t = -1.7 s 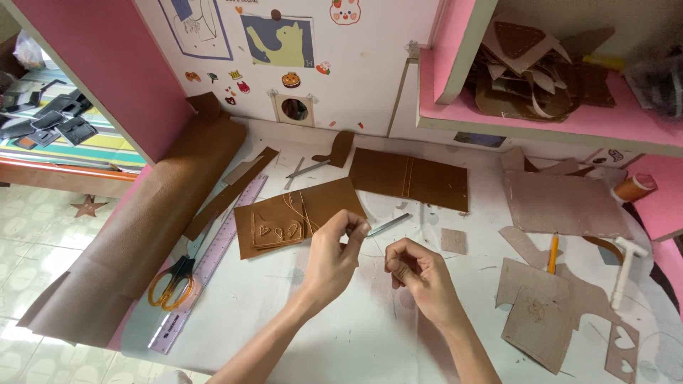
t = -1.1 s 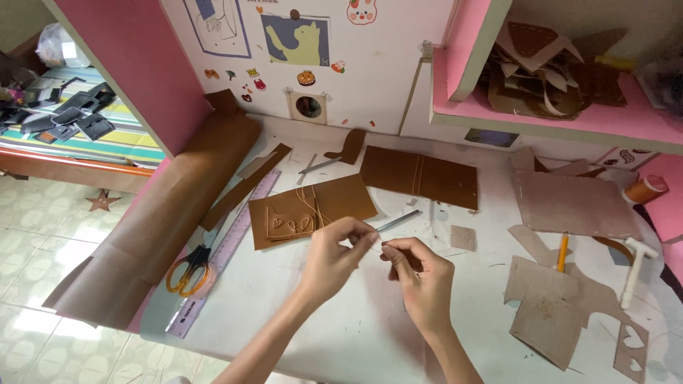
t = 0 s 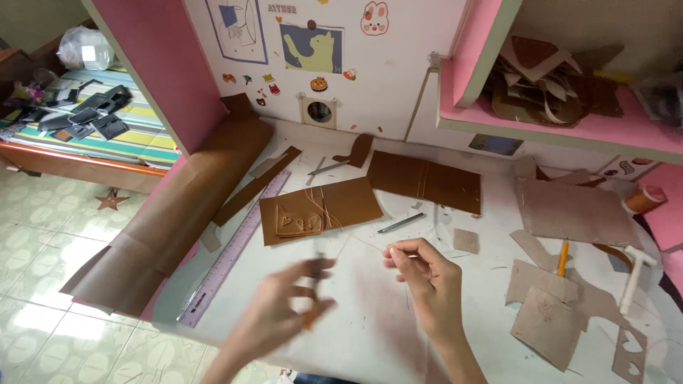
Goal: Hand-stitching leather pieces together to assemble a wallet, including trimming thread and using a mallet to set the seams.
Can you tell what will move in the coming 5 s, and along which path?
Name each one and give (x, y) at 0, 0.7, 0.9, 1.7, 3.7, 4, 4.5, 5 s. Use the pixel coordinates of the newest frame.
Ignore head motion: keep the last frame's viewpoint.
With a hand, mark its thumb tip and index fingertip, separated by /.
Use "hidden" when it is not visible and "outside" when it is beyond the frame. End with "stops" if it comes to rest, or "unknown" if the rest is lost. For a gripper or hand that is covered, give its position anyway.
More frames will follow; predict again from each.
orange-handled scissors: (315, 286) (362, 286) (289, 250) (203, 258) stops
small embroidered leather pocket: (549, 326) (549, 326) (549, 326) (549, 326) (568, 308) (484, 265) (431, 278) (426, 245)
needle and thread: (374, 246) (388, 257) (409, 249) (396, 195) hidden hidden (332, 219) hidden
left hand: (334, 303)/(334, 263) (351, 302)/(345, 306) (281, 273)/(291, 262) (292, 158)/(291, 166) unknown
right hand: (396, 252)/(389, 256) (410, 258)/(407, 270) (425, 252)/(422, 261) (504, 251)/(503, 243) (583, 330)/(576, 324) (520, 285)/(507, 293) (463, 273)/(450, 293) (443, 240)/(435, 254)

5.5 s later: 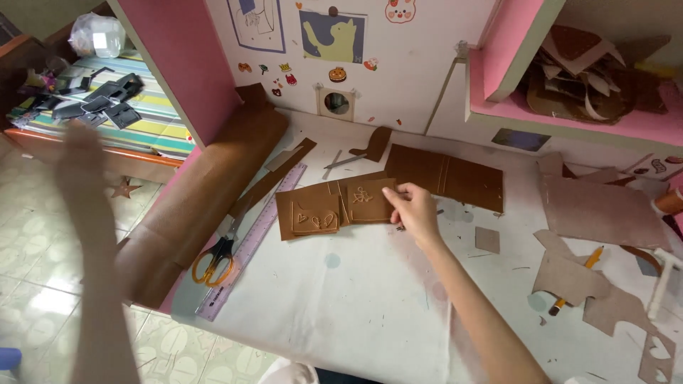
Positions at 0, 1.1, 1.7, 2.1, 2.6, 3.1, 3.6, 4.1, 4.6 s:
leather wallet panel with heart-stitched pocket: (333, 207) (335, 205) (401, 293) (408, 306) (414, 303) (410, 306) (402, 308) (409, 314) (409, 318)
small embroidered leather pocket: (371, 199) (366, 195) (448, 295) (448, 310) (454, 305) (449, 306) (443, 311) (448, 314) (454, 325)
left hand: (250, 198)/(227, 186) (307, 223)/(295, 203) (360, 297)/(357, 284) (376, 309)/(347, 258) (400, 321)/(387, 281) (397, 319)/(385, 280) (389, 326)/(383, 286) (393, 330)/(385, 292) (329, 296)/(334, 274)
right hand: (386, 192)/(392, 192) (371, 199)/(388, 200) (455, 299)/(471, 323) (457, 317)/(500, 297) (432, 328)/(423, 292) (431, 327)/(420, 291) (429, 325)/(413, 296) (434, 329)/(416, 298) (474, 325)/(480, 281)

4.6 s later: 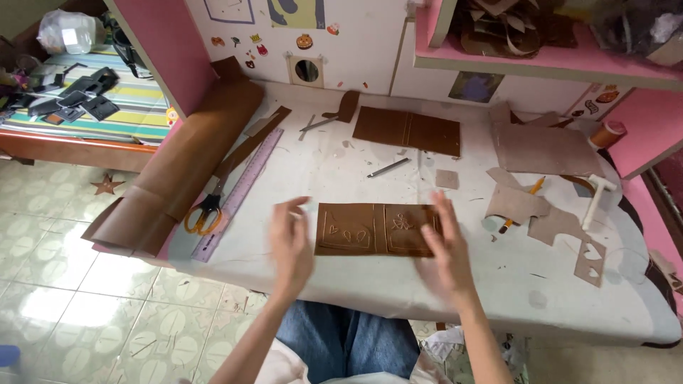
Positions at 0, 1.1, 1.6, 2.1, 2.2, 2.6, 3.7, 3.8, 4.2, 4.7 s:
leather wallet panel with heart-stitched pocket: (376, 229) (377, 224) (377, 223) (379, 223) (379, 223) (379, 223) (375, 227) (376, 228) (371, 211) (375, 202)
angular beige leather scrap: (514, 204) (514, 204) (514, 204) (514, 204) (511, 200) (502, 181) (458, 173) stops
left hand: (306, 217)/(309, 199) (351, 239)/(353, 215) (348, 236)/(348, 208) (307, 222)/(314, 215) (307, 223)/(313, 219) (298, 228)/(315, 217) (272, 201)/(255, 210) (272, 205)/(261, 208) (270, 195)/(273, 189) (342, 176)/(334, 185)
right hand: (426, 223)/(432, 194) (387, 264)/(389, 237) (393, 257)/(389, 233) (516, 207)/(531, 214) (511, 205)/(538, 205) (510, 188)/(522, 175) (328, 228)/(330, 201) (328, 229)/(330, 208) (341, 194)/(346, 187) (351, 160)/(358, 162)

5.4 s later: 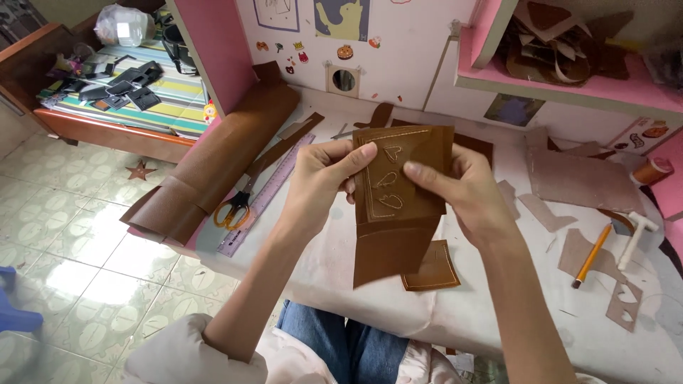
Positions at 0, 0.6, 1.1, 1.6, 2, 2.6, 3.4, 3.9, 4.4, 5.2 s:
leather wallet panel with heart-stitched pocket: (399, 201) (405, 202) (408, 205) (402, 213) (403, 212) (415, 217) (404, 229) (404, 225) (402, 221) (414, 226)
left hand: (374, 148)/(365, 173) (372, 147)/(363, 176) (374, 162)/(361, 200) (373, 158)/(360, 194) (370, 162)/(360, 199) (379, 179)/(369, 212) (368, 157)/(358, 195) (370, 159)/(360, 198) (368, 159)/(358, 201) (383, 174)/(372, 211)
right hand: (398, 166)/(410, 164) (390, 200)/(408, 186) (393, 201)/(411, 187) (400, 206)/(407, 182) (404, 226)/(416, 196) (401, 181)/(414, 192) (386, 219)/(403, 190) (389, 223)/(402, 194) (384, 222)/(396, 199) (389, 192)/(404, 180)

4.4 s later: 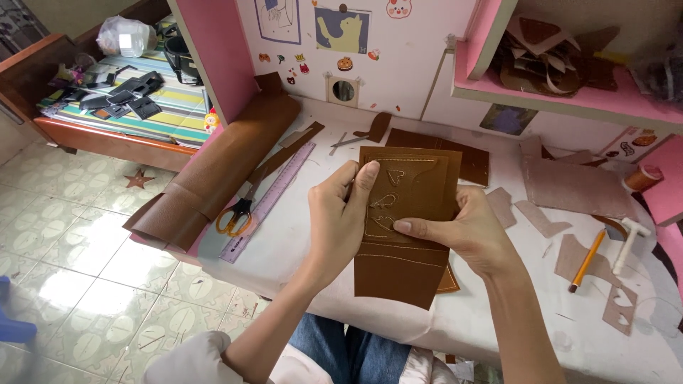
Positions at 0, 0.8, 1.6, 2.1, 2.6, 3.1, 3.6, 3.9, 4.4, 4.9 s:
leather wallet panel with heart-stitched pocket: (406, 224) (417, 228) (423, 221) (409, 235) (387, 254) (428, 225) (406, 266) (407, 270) (420, 278) (446, 270)
left hand: (371, 165)/(363, 205) (387, 179)/(376, 215) (418, 220)/(402, 237) (397, 232)/(393, 241) (381, 222)/(369, 222) (368, 239)/(384, 239) (388, 242)/(385, 245) (388, 248)/(398, 240) (403, 260)/(366, 274) (388, 251)/(391, 234)
right hand: (388, 225)/(399, 203) (393, 196)/(407, 185) (413, 180)/(425, 180) (421, 219)/(431, 192) (415, 248)/(411, 228) (430, 217)/(439, 202) (430, 260)/(417, 240) (419, 253)/(413, 243) (411, 257)/(410, 244) (438, 249)/(430, 244)

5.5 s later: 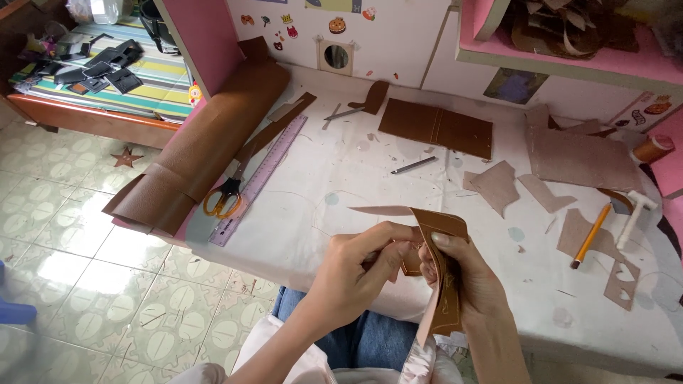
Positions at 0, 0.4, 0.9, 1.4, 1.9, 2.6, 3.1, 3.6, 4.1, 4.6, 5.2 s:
leather wallet panel with heart-stitched pocket: (441, 261) (441, 266) (452, 259) (455, 260) (448, 267) (437, 262) (471, 230) (543, 212) (434, 242) (414, 227) (417, 230)
needle and thread: (399, 252) (401, 252) (411, 250) (413, 249) (412, 248) (409, 246) (334, 233) (320, 234) (308, 235) (297, 236) (301, 236)
left hand: (402, 244)/(416, 242) (404, 245)/(417, 244) (391, 250)/(410, 256) (393, 253)/(400, 270) (404, 247)/(401, 256) (400, 244)/(405, 238) (245, 216)/(243, 217) unknown
right hand: (434, 236)/(425, 232) (437, 240)/(435, 227) (434, 251)/(441, 226) (430, 256)/(435, 237) (424, 252)/(423, 237) (410, 243)/(418, 232) (457, 216)/(471, 209) (538, 190)/(565, 224) (413, 223)/(429, 216) (415, 210)/(416, 213) (448, 200)/(433, 226)

